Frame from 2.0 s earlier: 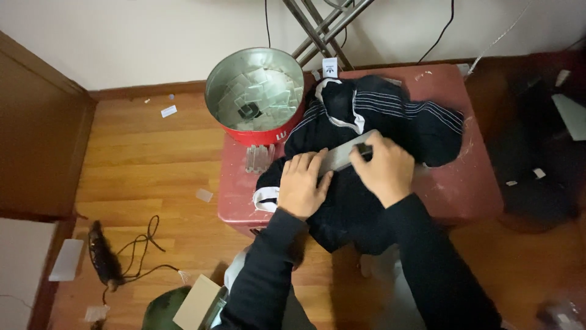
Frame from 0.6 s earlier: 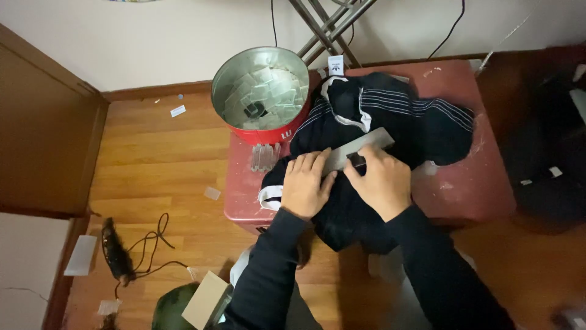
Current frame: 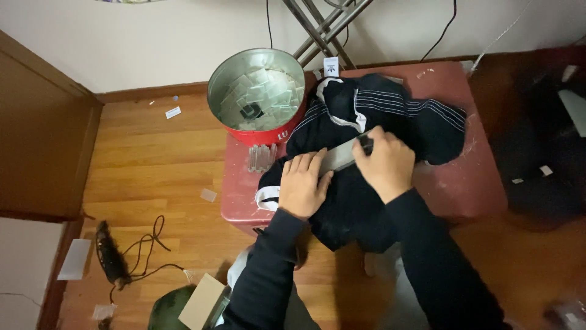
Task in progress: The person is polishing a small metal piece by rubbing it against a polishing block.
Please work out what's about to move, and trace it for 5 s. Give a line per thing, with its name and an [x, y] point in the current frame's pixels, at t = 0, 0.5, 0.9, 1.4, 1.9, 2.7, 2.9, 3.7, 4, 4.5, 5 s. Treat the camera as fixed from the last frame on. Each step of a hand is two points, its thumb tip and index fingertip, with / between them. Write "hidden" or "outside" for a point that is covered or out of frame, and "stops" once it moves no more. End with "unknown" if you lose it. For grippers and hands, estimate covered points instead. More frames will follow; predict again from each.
small dark square piece: [365, 143] [352, 161] [352, 162] [368, 143] [349, 162] [356, 157] [342, 166] [360, 154] [353, 159] [344, 162] [363, 147]
right hand: [353, 143]/[371, 140] [341, 163]/[358, 158] [340, 160]/[356, 157] [359, 142]/[374, 139] [339, 163]/[356, 161] [349, 154]/[362, 156] [331, 166]/[346, 165] [347, 154]/[362, 151] [339, 159]/[356, 156] [330, 162]/[346, 161] [350, 147]/[365, 144]

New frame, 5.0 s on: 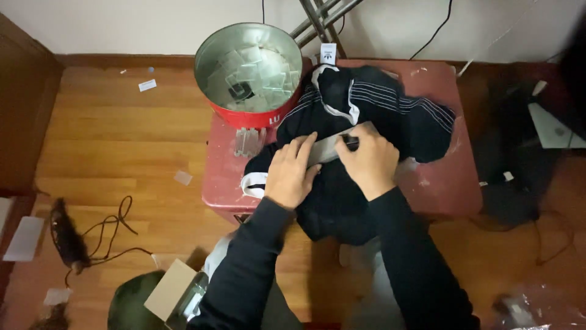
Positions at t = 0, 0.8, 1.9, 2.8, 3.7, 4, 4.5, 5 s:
small dark square piece: [350, 141] [343, 148] [329, 156] [353, 141] [345, 152] [338, 156] [361, 132] [395, 123]
left hand: [317, 169]/[316, 132] [317, 168]/[314, 132] [314, 169]/[310, 139] [317, 167]/[311, 136] [316, 167]/[309, 136] [316, 168]/[308, 135] [314, 170]/[306, 137] [324, 158]/[317, 136]
right hand: [337, 140]/[351, 138] [333, 146]/[347, 145] [317, 155]/[333, 156] [345, 138]/[357, 140] [331, 152]/[346, 150] [327, 156]/[341, 152] [351, 129]/[365, 130] [417, 119]/[391, 133]

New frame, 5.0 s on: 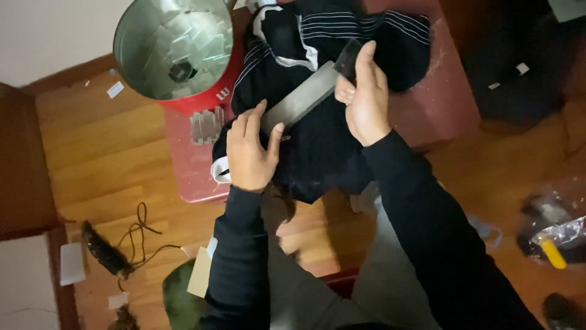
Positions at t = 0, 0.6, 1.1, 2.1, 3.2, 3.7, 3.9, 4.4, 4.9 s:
gray rectangular polishing block: [299, 101] [304, 102] [304, 102] [299, 113] [298, 112] [307, 106] [308, 107] [303, 94] [303, 94]
small dark square piece: [349, 60] [370, 60] [361, 67] [300, 138] [324, 115] [361, 87] [365, 85] [294, 116] [277, 116]
left hand: [280, 126]/[263, 102] [282, 132]/[272, 108] [282, 134]/[271, 111] [287, 137]/[266, 113] [301, 142]/[286, 124] [297, 134]/[291, 118] [298, 134]/[291, 118] [294, 128]/[282, 108] [270, 117]/[266, 107]
right hand: [373, 47]/[348, 73] [395, 42]/[370, 76] [385, 49]/[364, 80] [300, 122]/[307, 139] [334, 93]/[326, 113] [371, 65]/[364, 103] [375, 63]/[368, 101] [299, 103]/[309, 126] [277, 128]/[275, 95]

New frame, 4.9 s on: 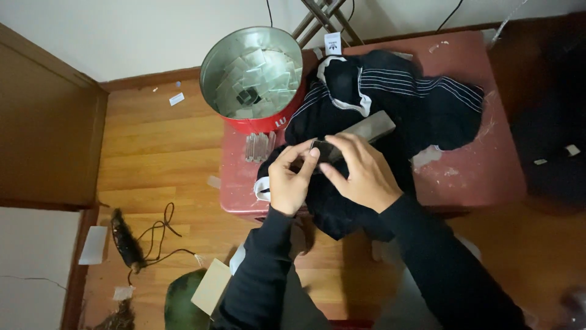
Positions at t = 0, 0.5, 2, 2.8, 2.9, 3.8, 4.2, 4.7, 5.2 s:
gray rectangular polishing block: [353, 137] [353, 136] [347, 139] [347, 139] [343, 141] [349, 142] [349, 144] [351, 143] [346, 148]
small dark square piece: [324, 152] [343, 143] [364, 131] [347, 152] [359, 137] [352, 152] [370, 135] [345, 159] [365, 139]
left hand: [317, 151]/[315, 142] [308, 146]/[307, 132] [328, 163]/[317, 133] [326, 167]/[315, 133] [326, 167]/[315, 133] [329, 169]/[318, 136] [330, 169]/[319, 137] [329, 172]/[318, 137] [327, 172]/[318, 139]
right hand: [323, 163]/[328, 134] [333, 153]/[352, 131] [355, 130]/[373, 125] [337, 154]/[355, 148] [348, 138]/[365, 135] [340, 152]/[355, 146] [359, 135]/[376, 129] [333, 163]/[350, 155] [357, 137]/[369, 134]

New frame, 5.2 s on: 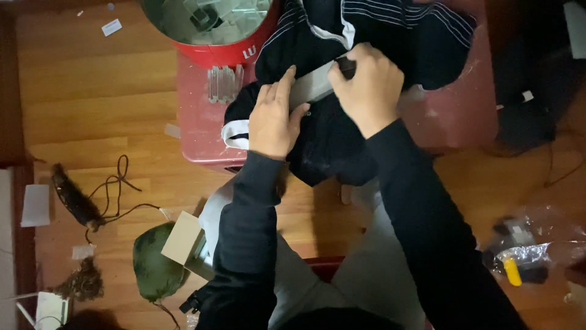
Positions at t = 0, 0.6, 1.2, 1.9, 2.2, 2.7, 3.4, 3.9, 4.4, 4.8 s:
gray rectangular polishing block: [324, 79] [329, 72] [332, 76] [313, 52] [248, 50] [256, 54] [315, 61] [345, 67] [343, 81] [353, 75]
small dark square piece: [346, 67] [394, 54] [404, 51] [415, 61] [418, 64] [409, 66] [387, 64] hidden hidden hidden
left hand: [301, 109]/[291, 67] [309, 111]/[302, 78] [314, 105]/[290, 75] [297, 79]/[299, 48] [250, 77]/[221, 55] [250, 84]/[228, 59] [303, 91]/[309, 82] [320, 105]/[328, 93] [302, 118]/[312, 80] [326, 117]/[308, 75]
right hand: [336, 64]/[351, 61] [384, 43]/[385, 46] [396, 42]/[395, 41] [404, 46]/[403, 50] [406, 48]/[401, 54] [393, 50]/[392, 53] [378, 52]/[381, 44] [390, 55]/[374, 49] [395, 61]/[397, 54] [399, 72]/[398, 37]

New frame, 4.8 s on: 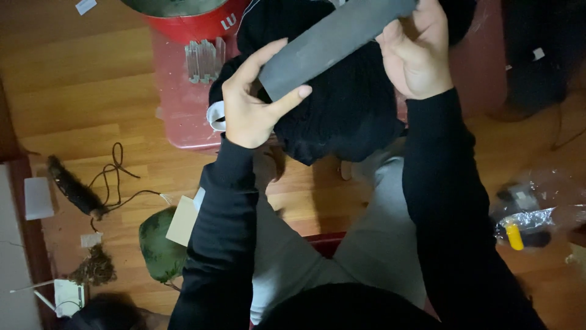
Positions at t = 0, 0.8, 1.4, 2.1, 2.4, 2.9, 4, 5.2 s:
gray rectangular polishing block: [335, 39] [314, 35] [312, 41] [300, 38] [306, 38] [319, 37] [308, 38] [300, 44]
small dark square piece: hidden hidden hidden hidden hidden hidden [380, 2] [320, 40]
left hand: [308, 91]/[284, 42] [281, 71]/[265, 36] [260, 54]/[264, 39] [291, 66]/[231, 23] [295, 78]/[261, 39] [300, 85]/[273, 52] [303, 74]/[273, 48] [292, 80]/[264, 52]
right hand: [389, 32]/outside [355, 17]/outside [347, 2]/[348, 17] outside/[347, 8] outside/[352, 9] outside outside [305, 53]/[326, 24]

